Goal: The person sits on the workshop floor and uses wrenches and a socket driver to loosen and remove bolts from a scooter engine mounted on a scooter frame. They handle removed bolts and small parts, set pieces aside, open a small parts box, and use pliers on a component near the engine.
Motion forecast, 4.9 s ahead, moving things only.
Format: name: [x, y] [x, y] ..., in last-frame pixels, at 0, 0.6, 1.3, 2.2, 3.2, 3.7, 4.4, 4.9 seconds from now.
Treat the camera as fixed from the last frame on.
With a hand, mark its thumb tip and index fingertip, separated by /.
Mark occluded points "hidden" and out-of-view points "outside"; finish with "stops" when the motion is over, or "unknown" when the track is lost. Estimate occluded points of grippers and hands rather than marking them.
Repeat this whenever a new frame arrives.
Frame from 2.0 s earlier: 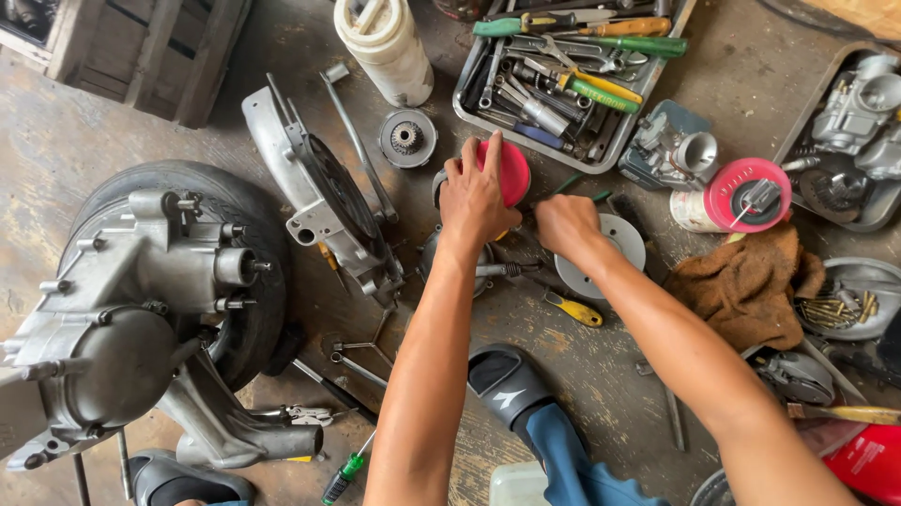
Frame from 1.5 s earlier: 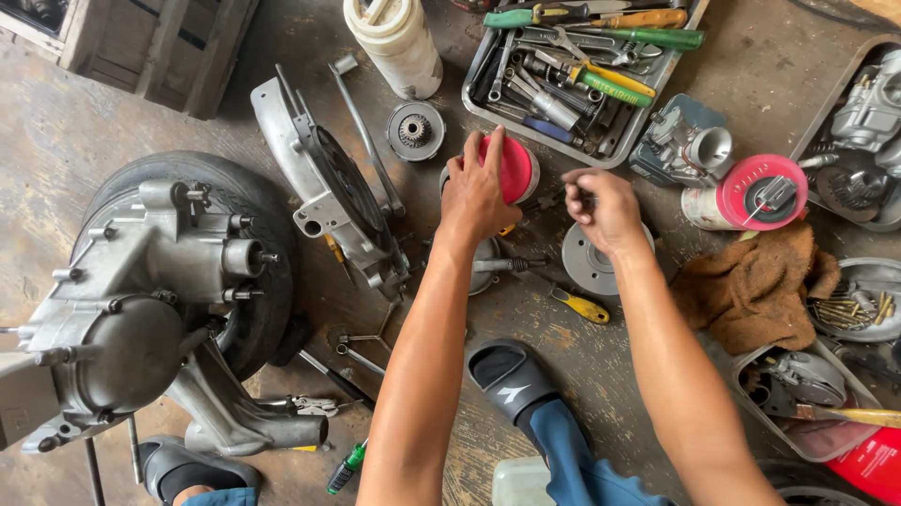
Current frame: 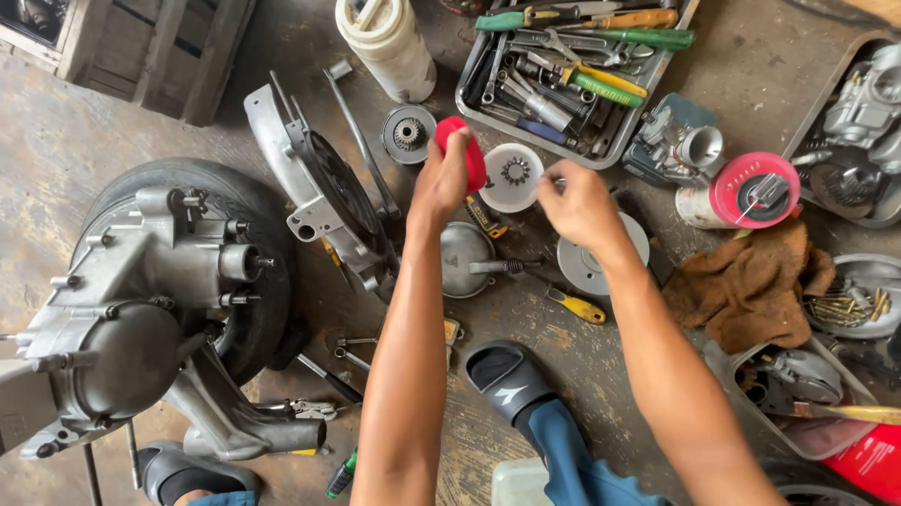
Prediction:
red jar lid: [462, 152] [463, 169] [463, 175] [519, 167] [532, 161] [534, 161] [535, 165] [526, 166]
white plastic jar: [511, 177] [511, 177] [511, 177] [533, 190] hidden hidden hidden hidden
left hand: [467, 125]/[446, 140] [459, 144]/[455, 156] [464, 154]/[441, 164] [506, 210]/[514, 129] [553, 194]/[502, 131] [553, 194]/[548, 122] [518, 210]/[552, 146] [526, 201]/[519, 128]
right hand: [537, 187]/[541, 185] [513, 197]/[508, 172] [533, 189]/[515, 171] [507, 211]/[549, 144] [498, 186]/[527, 153] [508, 204]/[540, 167] [503, 194]/[534, 162] [501, 201]/[530, 163]

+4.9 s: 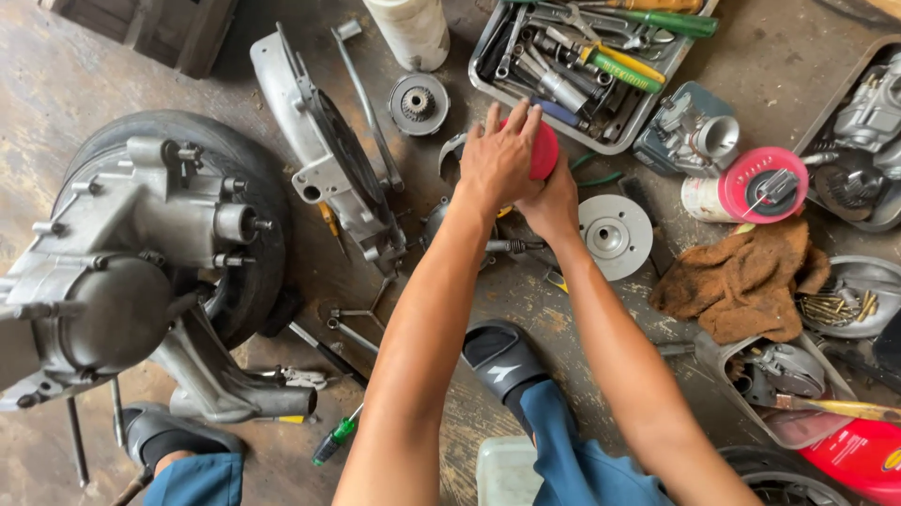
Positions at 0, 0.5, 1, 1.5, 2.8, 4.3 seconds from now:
red jar lid: [536, 149] [541, 146] [392, 180] stops
silver locking pliers: [294, 378] [294, 378] hidden hidden [254, 352] [299, 373]
left hand: [534, 188]/[533, 107] [525, 178]/[527, 109] [415, 205]/[438, 195] [134, 438]/[116, 394] [244, 365]/[247, 349] [288, 422]/[310, 403]
right hand: [509, 188]/[542, 147] [521, 180]/[551, 140] [593, 175]/[591, 213] [381, 304]/[380, 290] [161, 493]/[162, 474] [273, 453]/[327, 404]

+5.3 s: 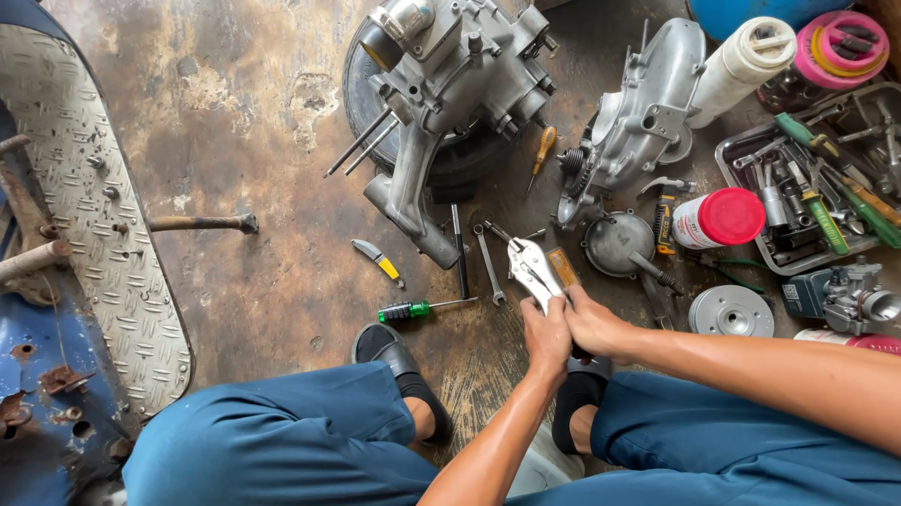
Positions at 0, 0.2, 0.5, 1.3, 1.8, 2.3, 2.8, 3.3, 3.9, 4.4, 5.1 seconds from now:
silver locking pliers: [536, 275] [537, 273] [541, 276] [539, 282] [537, 286] [530, 285] [487, 284] [468, 280] [468, 278] [466, 298] [466, 298]
small parts box with teal label: [524, 277] [524, 277] [524, 277] [524, 277] [524, 277] [524, 277] [524, 277] [524, 277] [529, 264] [513, 261] [512, 244]
left hand: [567, 292]/[549, 298] [565, 287]/[557, 299] [549, 279]/[554, 297] [573, 289]/[561, 309] [556, 291]/[557, 312] [548, 289]/[541, 295] [497, 302]/[479, 306] [483, 305]/[451, 292] [483, 307]/[453, 298] [495, 284]/[489, 279] [510, 249]/[511, 232]
right hand: [553, 304]/[550, 306] [563, 299]/[564, 304] [563, 303]/[569, 313] [561, 310]/[569, 313] [562, 307]/[571, 320] [551, 312]/[552, 322] [516, 252]/[518, 242] [538, 251]/[541, 237] [534, 286]/[542, 274] [525, 279]/[533, 268] [533, 255]/[540, 247]

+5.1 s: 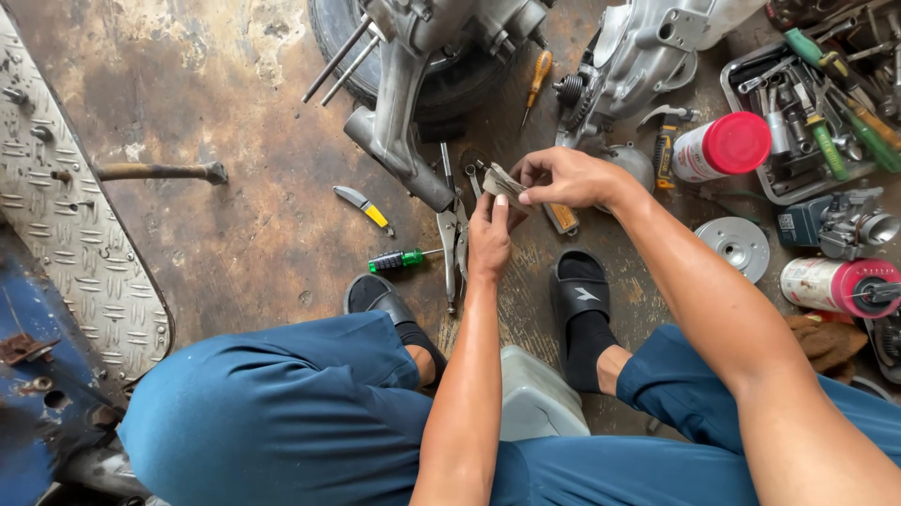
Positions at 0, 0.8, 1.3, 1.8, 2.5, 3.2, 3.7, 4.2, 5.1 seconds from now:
small parts box with teal label: [504, 188] [506, 203] [522, 211] [530, 259] [529, 266] stops
small parts box with orange label: [562, 218] [562, 218] [562, 218] [556, 202] [505, 188] [491, 190] [492, 194] [492, 201] [506, 204]
thin metal bit: hidden hidden hidden hidden hidden hidden [491, 195] [488, 202] [501, 178]
left hand: [500, 195]/[500, 177] [479, 189]/[486, 179] [501, 194]/[511, 187] [520, 240]/[514, 240] [491, 192]/[490, 183] [494, 188]/[481, 195] [486, 183]/[486, 185] [467, 195]/[479, 165] [478, 182]/[475, 164]
right hand: [526, 201]/[532, 192] [519, 188]/[524, 178] [515, 184]/[523, 177] [550, 220]/[566, 209] [522, 201]/[527, 192] [508, 196]/[516, 185] [508, 200]/[507, 189] [501, 211]/[508, 194] [512, 190]/[522, 175]

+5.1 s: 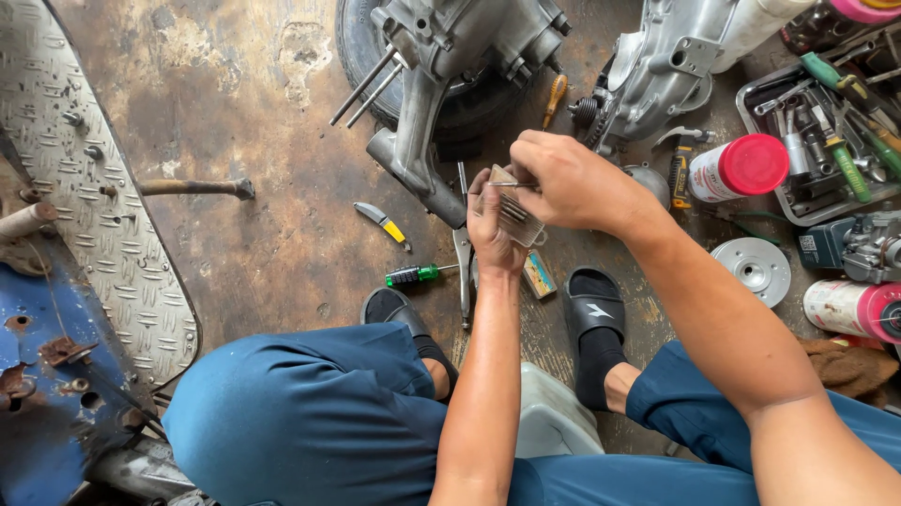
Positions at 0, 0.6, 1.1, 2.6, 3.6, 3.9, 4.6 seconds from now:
small parts box with orange label: [514, 208] [515, 203] [508, 201] [500, 202] [524, 180] [519, 175] [512, 181]
left hand: [489, 189]/[485, 172] [509, 198]/[491, 156] [470, 202]/[491, 158] [450, 184]/[483, 166] [507, 191]/[498, 161] [503, 184]/[492, 156] [491, 178]/[507, 157]
right hand: [520, 196]/[530, 181] [530, 190]/[539, 177] [522, 192]/[533, 176] [511, 229]/[529, 197] [522, 186]/[522, 155] [521, 173]/[522, 153] [514, 170]/[517, 163]

